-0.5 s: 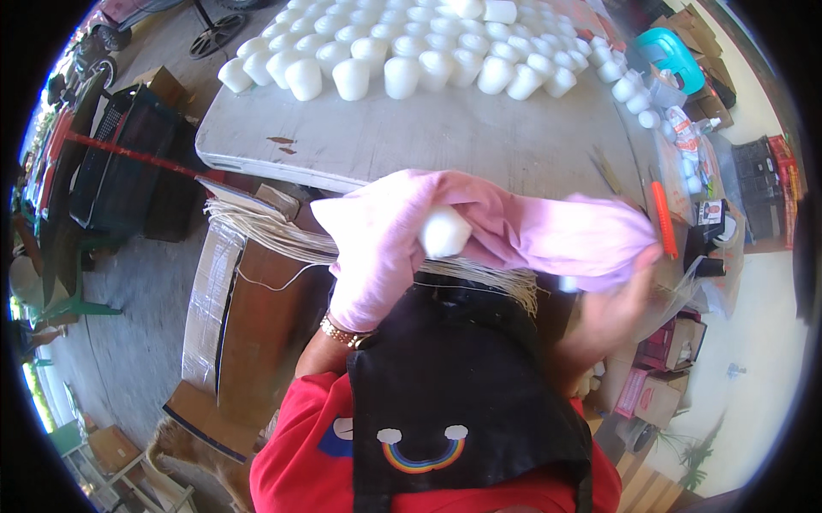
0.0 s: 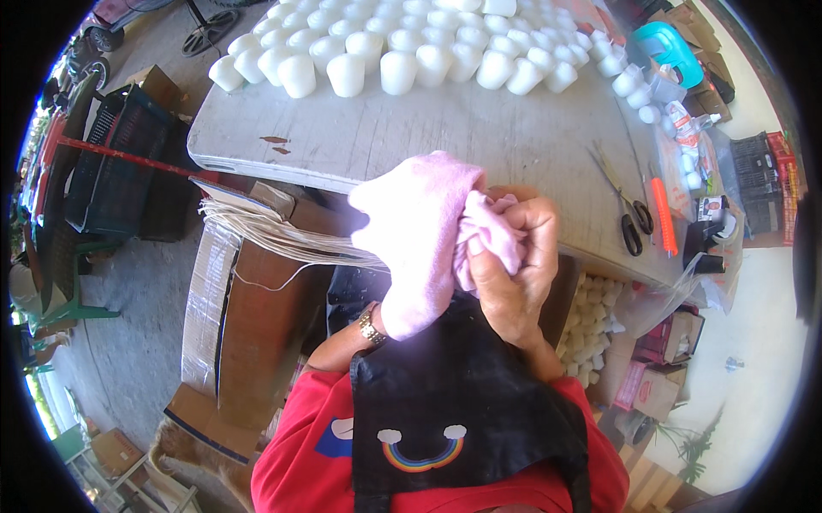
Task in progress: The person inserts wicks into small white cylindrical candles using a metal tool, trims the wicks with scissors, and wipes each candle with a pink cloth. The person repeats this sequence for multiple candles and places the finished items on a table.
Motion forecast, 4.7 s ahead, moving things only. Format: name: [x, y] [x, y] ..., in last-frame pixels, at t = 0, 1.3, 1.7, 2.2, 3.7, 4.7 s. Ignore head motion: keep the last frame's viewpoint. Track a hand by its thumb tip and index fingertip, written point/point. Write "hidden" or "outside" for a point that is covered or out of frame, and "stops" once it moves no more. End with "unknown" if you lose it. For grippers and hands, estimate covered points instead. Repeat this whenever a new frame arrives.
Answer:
pink cloth: [434, 237] [405, 252] [388, 247] [396, 227] [522, 207] [541, 211]
small white candle: hidden [425, 274] [440, 213] [578, 34] hidden hidden
left hand: [476, 215]/[484, 182] [457, 269]/[460, 253] [446, 246]/[441, 190] [423, 223]/[403, 167] [371, 136]/[401, 131] [437, 168]/[452, 126]
right hand: [473, 245]/[500, 217] [473, 237]/[495, 188] [438, 238]/[441, 188] [572, 29]/[591, 19] [714, 149]/[706, 131] [745, 162]/[743, 134]

